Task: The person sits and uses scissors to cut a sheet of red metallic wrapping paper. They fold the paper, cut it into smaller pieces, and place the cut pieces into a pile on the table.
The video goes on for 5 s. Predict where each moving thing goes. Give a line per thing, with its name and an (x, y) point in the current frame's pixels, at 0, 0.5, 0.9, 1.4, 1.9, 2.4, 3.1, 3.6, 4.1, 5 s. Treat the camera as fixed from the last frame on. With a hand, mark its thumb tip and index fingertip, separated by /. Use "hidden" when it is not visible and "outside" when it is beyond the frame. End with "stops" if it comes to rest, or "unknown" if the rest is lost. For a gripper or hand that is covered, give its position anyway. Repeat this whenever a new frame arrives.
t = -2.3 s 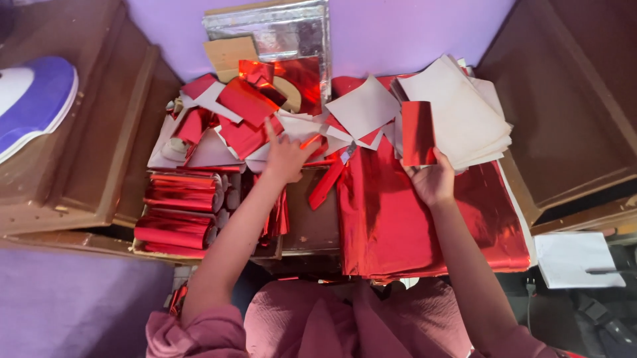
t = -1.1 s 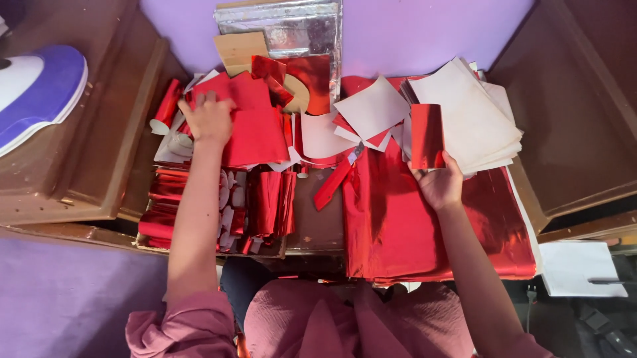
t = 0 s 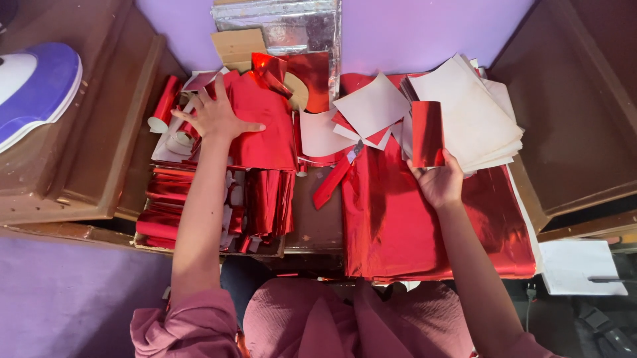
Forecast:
small folded red foil sheet: (427, 134) (427, 135) (431, 135) (436, 148) (437, 140) (434, 139) (401, 144) (386, 150) (390, 159) (392, 166)
red utility knife: (334, 178) (334, 178) (334, 178) (334, 178) (334, 178) (334, 178) (348, 169) (359, 161) (353, 161) (355, 167)
bunch of white-backed red foil sheets: (259, 121) (262, 122) (289, 19) (392, 98) stops
stack of small cut red foil pieces: (257, 117) (257, 117) (257, 117) (257, 117) (257, 117) (218, 120) (243, 123) stops
left hand: (262, 129)/(218, 74) (249, 122)/(219, 90) (283, 14)/outside (391, 150)/(391, 121) (339, 157)/(334, 124) (261, 127)/(250, 120) (344, 155)/(334, 152) (386, 147)/(370, 151) (379, 156)/(366, 154) (377, 163)/(367, 160)
right hand: (448, 145)/(435, 141) (449, 146)/(435, 142) (449, 151)/(437, 139) (459, 157)/(447, 147) (455, 152)/(439, 144) (450, 151)/(433, 144) (412, 159)/(426, 137) (380, 179)/(394, 143) (400, 159)/(407, 152) (404, 166)/(405, 159)

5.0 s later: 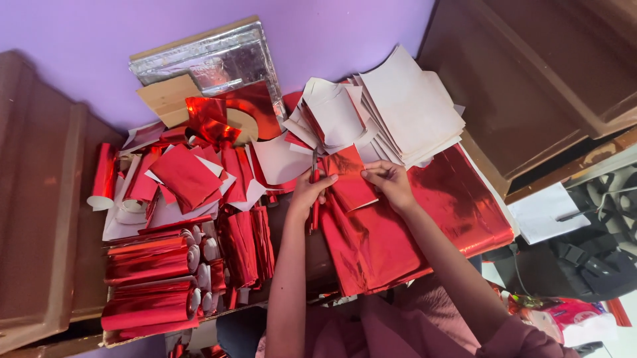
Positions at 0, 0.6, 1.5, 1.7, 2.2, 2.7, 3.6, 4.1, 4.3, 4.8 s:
small folded red foil sheet: (351, 178) (352, 179) (361, 185) stops
red utility knife: (315, 189) (316, 190) (347, 164) (342, 169) (309, 186) (310, 189) (312, 189) (305, 184) stops
left hand: (336, 178)/(326, 176) (337, 178)/(326, 178) (368, 166)/(365, 160) (366, 175)/(355, 166) (336, 191)/(331, 180) (338, 191)/(331, 182) (339, 190)/(332, 182) (328, 181)/(319, 173) (327, 175)/(318, 169) (331, 179)/(321, 173)
right hand: (363, 176)/(363, 168) (361, 177)/(362, 167) (369, 180)/(363, 178) (369, 182)/(362, 179) (369, 183)/(363, 180) (373, 183)/(381, 169) (372, 182)/(366, 177) (370, 184)/(364, 191) (369, 184)/(365, 190) (373, 184)/(357, 179)

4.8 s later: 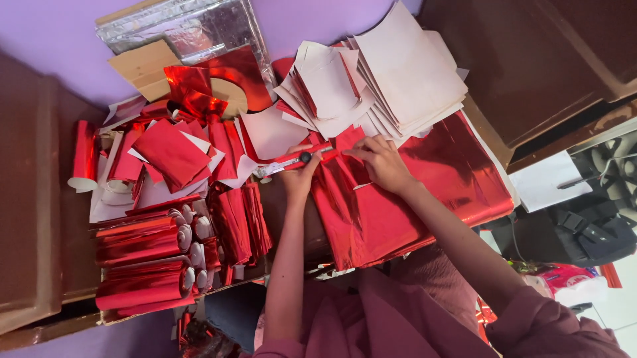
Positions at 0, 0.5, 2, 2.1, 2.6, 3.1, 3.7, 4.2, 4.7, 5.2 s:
small folded red foil sheet: (353, 157) (354, 157) (352, 157) (351, 156) (350, 156) (349, 155) (347, 157) (347, 155) (337, 156) (336, 156)
red utility knife: (296, 160) (300, 164) (306, 164) (306, 165) (297, 159) (293, 152) (300, 160) (281, 156) (302, 178) (286, 184)
left hand: (322, 153)/(311, 147) (327, 166)/(322, 159) (333, 174)/(330, 167) (332, 176)/(330, 168) (326, 163)/(320, 157) (317, 144)/(309, 138) (327, 170)/(322, 162) (296, 150)/(288, 142) (304, 188)/(311, 167) (284, 197)/(289, 177)
right hand: (366, 157)/(349, 153) (364, 157)/(348, 154) (362, 157)/(344, 153) (362, 157)/(344, 153) (354, 169)/(345, 153) (346, 178)/(345, 154) (351, 171)/(347, 163) (345, 186)/(338, 159) (339, 193)/(334, 155) (340, 184)/(334, 160)

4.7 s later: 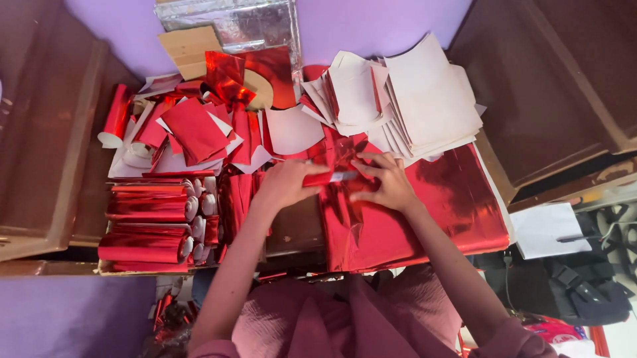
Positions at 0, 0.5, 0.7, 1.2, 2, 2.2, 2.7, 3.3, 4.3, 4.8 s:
red utility knife: (317, 180) (300, 184) (297, 182) (306, 184) (321, 184) (321, 186) (322, 191) (319, 186) (324, 196) (324, 196)
left hand: (317, 189)/(327, 171) (296, 195)/(304, 177) (292, 192)/(301, 176) (301, 194)/(306, 181) (321, 195)/(322, 175) (321, 193)/(331, 177) (329, 194)/(332, 185) (320, 189)/(329, 182) (323, 199)/(330, 194) (321, 200)/(329, 195)
right hand: (349, 201)/(350, 165) (351, 192)/(350, 169) (351, 189)/(350, 169) (353, 179)/(350, 170) (356, 174)/(362, 173) (356, 178)/(353, 164) (354, 178)/(349, 164) (347, 187)/(348, 153) (348, 184)/(348, 163) (348, 186)/(349, 163)

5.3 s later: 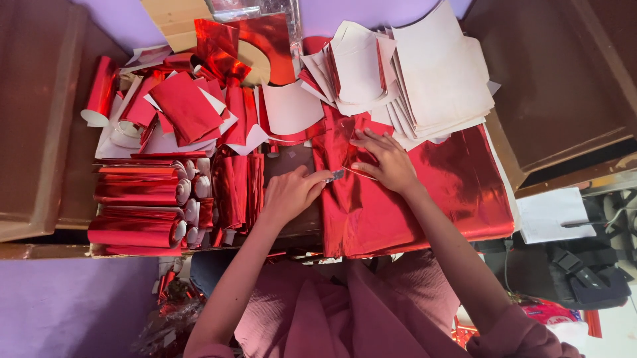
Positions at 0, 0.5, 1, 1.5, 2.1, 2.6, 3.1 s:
left hand: (320, 186)/(330, 177) (321, 184)/(331, 175) (322, 185)/(332, 176) (321, 184)/(330, 176) (322, 181)/(331, 173) (328, 173)/(336, 166) (327, 172)/(334, 166)

